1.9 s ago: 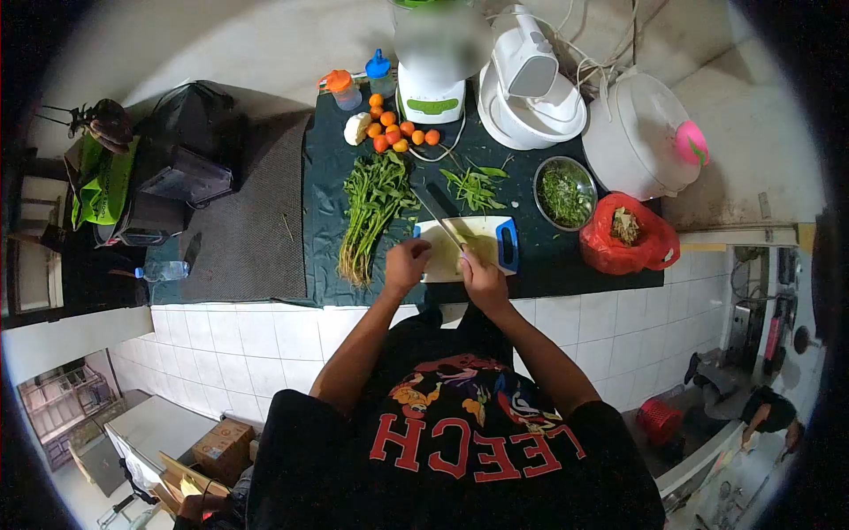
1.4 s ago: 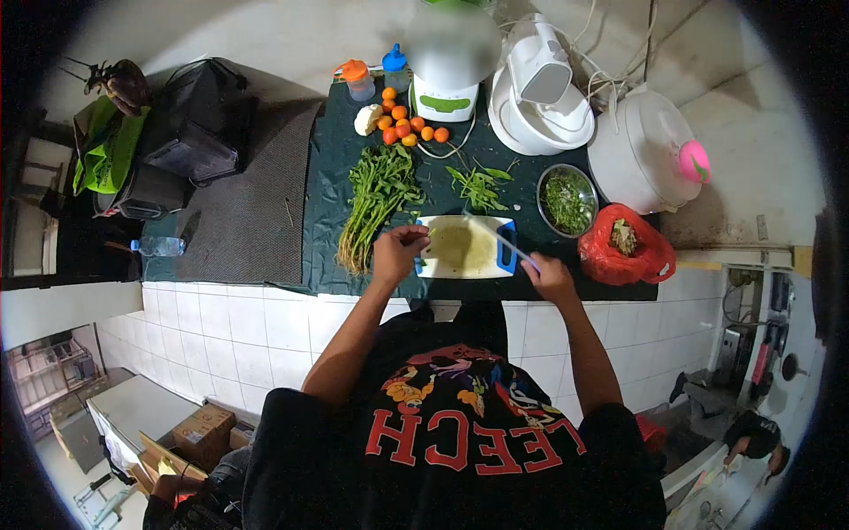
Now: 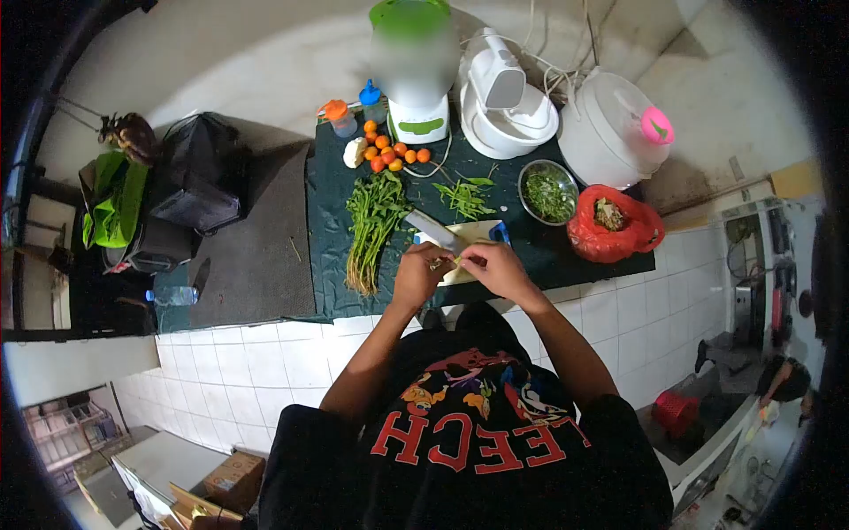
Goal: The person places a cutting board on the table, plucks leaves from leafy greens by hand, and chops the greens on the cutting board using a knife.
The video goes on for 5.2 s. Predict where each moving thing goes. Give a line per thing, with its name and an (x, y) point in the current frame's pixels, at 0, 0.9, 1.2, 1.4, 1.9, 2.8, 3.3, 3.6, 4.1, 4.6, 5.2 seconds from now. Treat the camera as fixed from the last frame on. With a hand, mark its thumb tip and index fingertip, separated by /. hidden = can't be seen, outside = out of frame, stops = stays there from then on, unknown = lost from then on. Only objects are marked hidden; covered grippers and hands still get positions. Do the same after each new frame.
leafy green stem: (455, 262) (504, 233) (481, 238) (477, 239) (471, 230) (488, 247) (482, 256) (479, 246) (463, 239) stops
left hand: (454, 263)/(449, 251) (497, 232)/(496, 227) (472, 233)/(466, 226) (469, 222)/(461, 216) (466, 225)/(458, 216) (486, 251)/(477, 239) (479, 261)/(473, 244) (476, 254)/(471, 240) (457, 233)/(450, 227) (463, 243)/(454, 234) (456, 241)/(449, 233)
right hand: (465, 258)/(466, 253) (509, 230)/(510, 223) (510, 215)/(513, 212) (501, 185)/(500, 178) (477, 225)/(472, 217) (492, 248)/(492, 247) (486, 257)/(489, 253) (484, 243)/(488, 235) (475, 198)/(473, 191) (469, 238)/(470, 237) (473, 196)/(471, 194)

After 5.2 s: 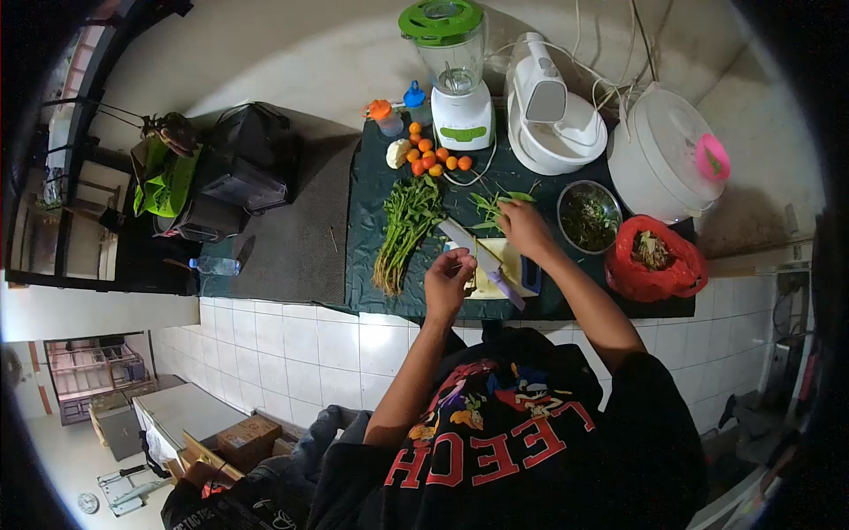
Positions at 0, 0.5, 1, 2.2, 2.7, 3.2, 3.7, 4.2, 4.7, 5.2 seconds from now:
leafy green stem: (476, 260) (489, 263) (496, 262) (547, 243) (537, 240) (521, 251) (517, 260) (540, 234) (525, 239) (527, 243)
left hand: (473, 260)/(468, 250) (486, 266)/(480, 255) (495, 267)/(491, 249) (502, 210)/(489, 202) (531, 244)/(532, 236) (518, 256)/(513, 245) (508, 255)/(501, 248) (514, 222)/(514, 214) (515, 245)/(516, 242) (528, 246)/(524, 242)
right hand: (500, 215)/(499, 212) (491, 260)/(490, 260) (503, 262)/(499, 259) (555, 228)/(552, 230) (546, 227)/(541, 231) (525, 252)/(526, 250) (526, 254)/(528, 253) (539, 243)/(536, 236) (528, 243)/(528, 238) (531, 252)/(531, 241)

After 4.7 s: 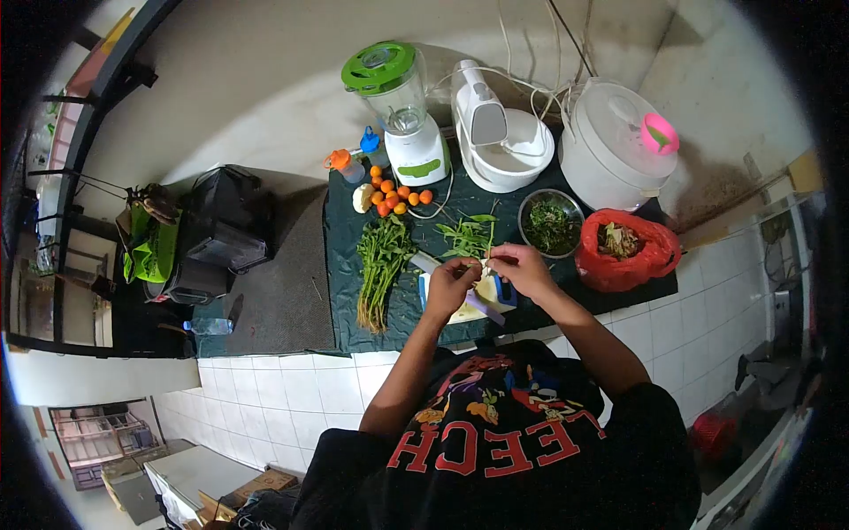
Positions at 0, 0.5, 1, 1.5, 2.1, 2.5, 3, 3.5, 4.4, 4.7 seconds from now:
leafy green stem: (487, 257) (489, 260) (480, 266) (483, 278) (457, 273) (446, 266) (463, 270) (466, 271) (457, 300) (455, 305)
left hand: (478, 264)/(480, 262) (489, 263)/(486, 260) (483, 267)/(483, 267) (482, 278)/(480, 277) (462, 273)/(463, 274) (448, 266)/(449, 266) (463, 270)/(464, 271) (466, 270)/(468, 271) (456, 292)/(456, 296) (459, 305)/(457, 308)
right hand: (490, 260)/(490, 255) (494, 268)/(493, 258) (491, 277)/(487, 260) (487, 280)/(488, 267) (462, 279)/(461, 269) (457, 268)/(453, 262) (469, 275)/(467, 270) (474, 277)/(471, 271) (478, 239)/(474, 232) (471, 272)/(465, 262)

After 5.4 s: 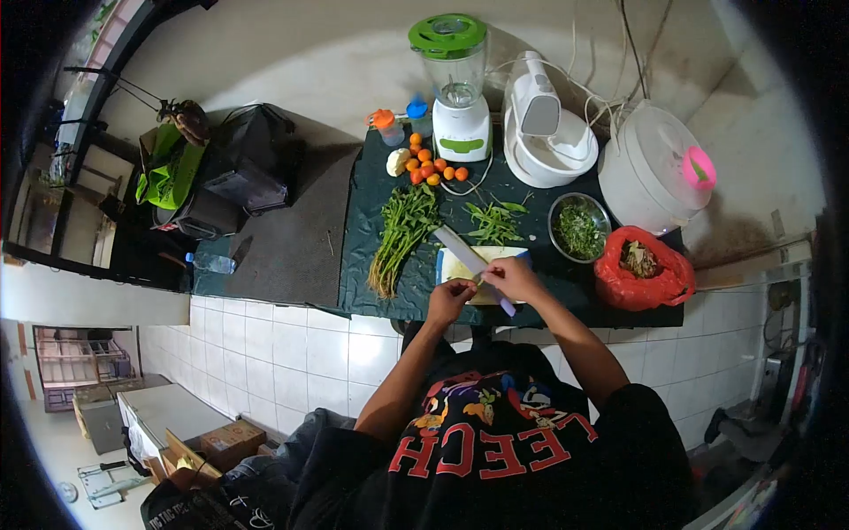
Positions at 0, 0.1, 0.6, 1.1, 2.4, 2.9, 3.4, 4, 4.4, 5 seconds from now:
purple-handled knife: (474, 264) (474, 264) (474, 264) (496, 256) (525, 260) (524, 250) (508, 256) (479, 176) (424, 195) (439, 210)
short green stem piece: hidden hidden hidden hidden hidden (483, 185) (470, 199) (459, 225) (467, 239) (471, 241)
left hand: (472, 284)/(471, 284) (473, 284)/(473, 284) (473, 281)/(468, 272) (464, 237)/(462, 233) (489, 201)/(487, 201) (483, 189)/(478, 186) (465, 198)/(466, 197) (463, 224)/(463, 217) (471, 240)/(476, 230) (480, 243)/(483, 231)
right hand: (484, 272)/(484, 269) (490, 276)/(490, 274) (501, 248)/(514, 236) (502, 281)/(509, 273) (548, 290)/(555, 279) (539, 278)/(550, 276) (527, 280)/(532, 264) (527, 228)/(501, 230) (529, 254)/(478, 268) (531, 248)/(492, 231)

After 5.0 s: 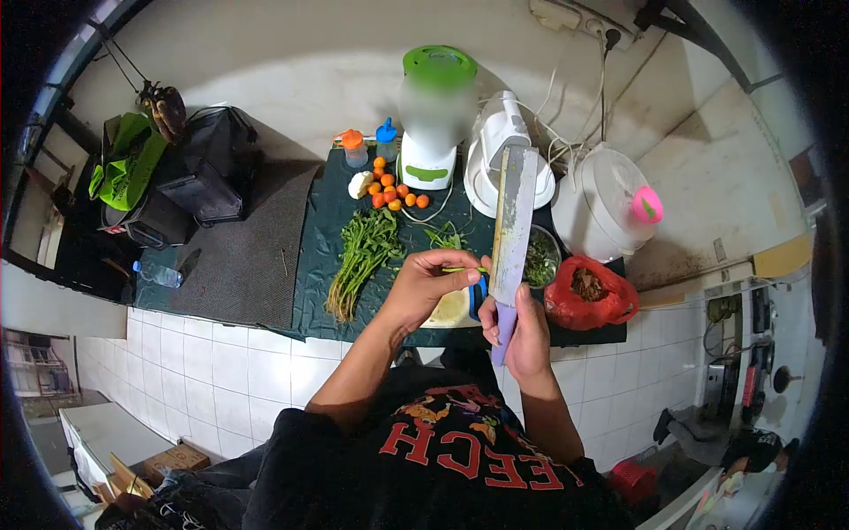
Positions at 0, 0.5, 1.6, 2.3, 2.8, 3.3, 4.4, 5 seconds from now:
purple-handled knife: (509, 252) (501, 257) (467, 296) (466, 299) (473, 303) (461, 307) (458, 294) (461, 267)
short green stem piece: (466, 270) (463, 274) (448, 301) (448, 307) (459, 316) (457, 324) (457, 313) (462, 287)
left hand: (474, 273)/(476, 262) (470, 278)/(470, 267) (451, 303)/(454, 294) (449, 309)/(454, 300) (451, 314)/(454, 304) (448, 319)/(451, 311) (444, 307)/(449, 299) (451, 281)/(455, 274)
right hand: (526, 279)/(486, 263) (519, 284)/(481, 267) (484, 321)/(458, 327) (485, 325)/(454, 329) (493, 330)/(468, 348) (480, 339)/(451, 330) (473, 326)/(451, 307) (480, 292)/(457, 292)

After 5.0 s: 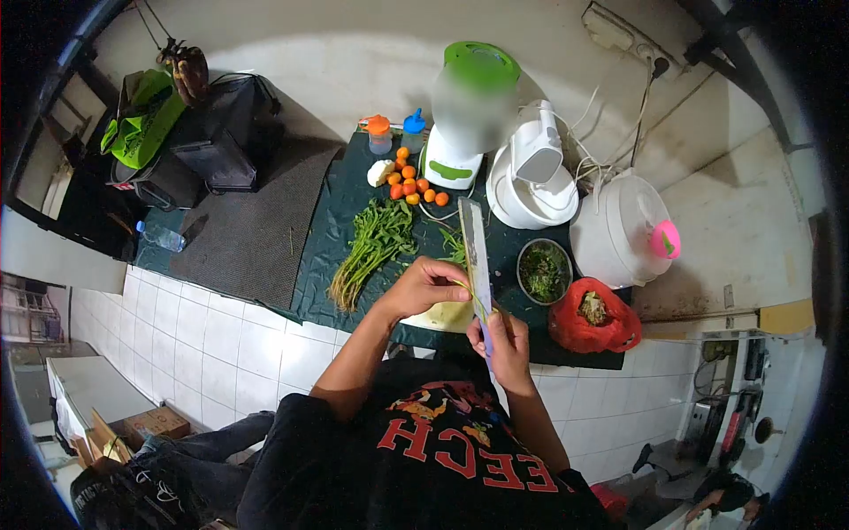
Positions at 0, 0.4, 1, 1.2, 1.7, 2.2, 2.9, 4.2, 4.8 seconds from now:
purple-handled knife: (479, 280) (488, 270) (482, 268) (477, 273) (474, 273) (510, 306) (460, 313) (454, 313) (475, 342)
short green stem piece: (475, 299) (483, 290) (481, 289) (480, 294) (461, 300) (444, 282) (440, 289) (433, 292) hidden
left hand: (465, 292)/(470, 285) (471, 280)/(473, 274) (469, 279)/(472, 273) (467, 283)/(470, 279) (453, 288)/(456, 285) (437, 275)/(437, 274) (428, 293)/(427, 285) (419, 298)/(420, 291) (440, 280)/(440, 278)
right hand: (494, 309)/(470, 304) (502, 295)/(477, 294) (496, 294)/(475, 282) (491, 297)/(472, 280) (484, 294)/(465, 310) (519, 319)/(502, 331) (465, 330)/(459, 335) (461, 330)/(454, 336) (479, 357)/(470, 361)

